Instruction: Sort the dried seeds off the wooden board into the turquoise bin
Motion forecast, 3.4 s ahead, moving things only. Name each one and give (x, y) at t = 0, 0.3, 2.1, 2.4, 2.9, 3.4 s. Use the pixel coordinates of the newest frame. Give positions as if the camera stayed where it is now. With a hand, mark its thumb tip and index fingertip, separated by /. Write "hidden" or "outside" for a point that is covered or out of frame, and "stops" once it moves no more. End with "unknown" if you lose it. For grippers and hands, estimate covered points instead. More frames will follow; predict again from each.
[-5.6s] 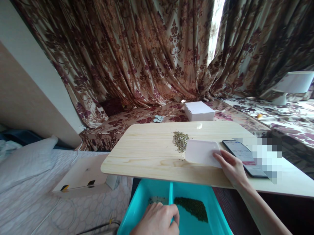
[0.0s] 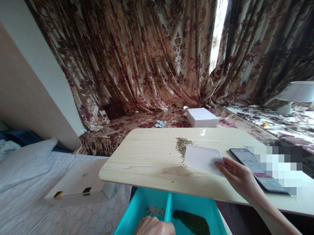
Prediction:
white plastic scraper: (203, 159) (200, 159) (193, 162) (191, 170) (221, 163) (208, 159)
turquoise divided bin: hidden (166, 216) (160, 222) (157, 222) (183, 225) (209, 228)
right hand: (214, 163)/(213, 165) (211, 163)/(211, 164) (205, 166)/(203, 164) (202, 175)/(202, 177) (235, 170)/(234, 168) (219, 164)/(220, 166)

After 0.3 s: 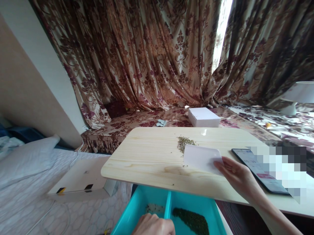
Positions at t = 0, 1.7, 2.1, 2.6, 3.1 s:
white plastic scraper: (202, 159) (195, 161) (193, 169) (223, 163) (210, 158)
turquoise divided bin: (168, 213) (162, 219) (159, 219) (185, 224) (211, 226)
pile of dried seeds: (184, 143) (186, 146) stops
left hand: outside (159, 231)/outside (156, 230)/outside outside outside
right hand: (213, 163)/(213, 163) (207, 165)/(205, 164) (205, 174)/(204, 176) (238, 170)/(237, 168) (221, 163)/(222, 166)

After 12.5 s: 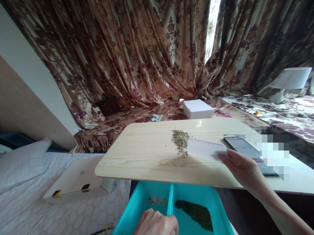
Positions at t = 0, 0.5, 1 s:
right hand: (218, 156)/(215, 154) (219, 159)/(218, 160) (215, 158)/(213, 156)

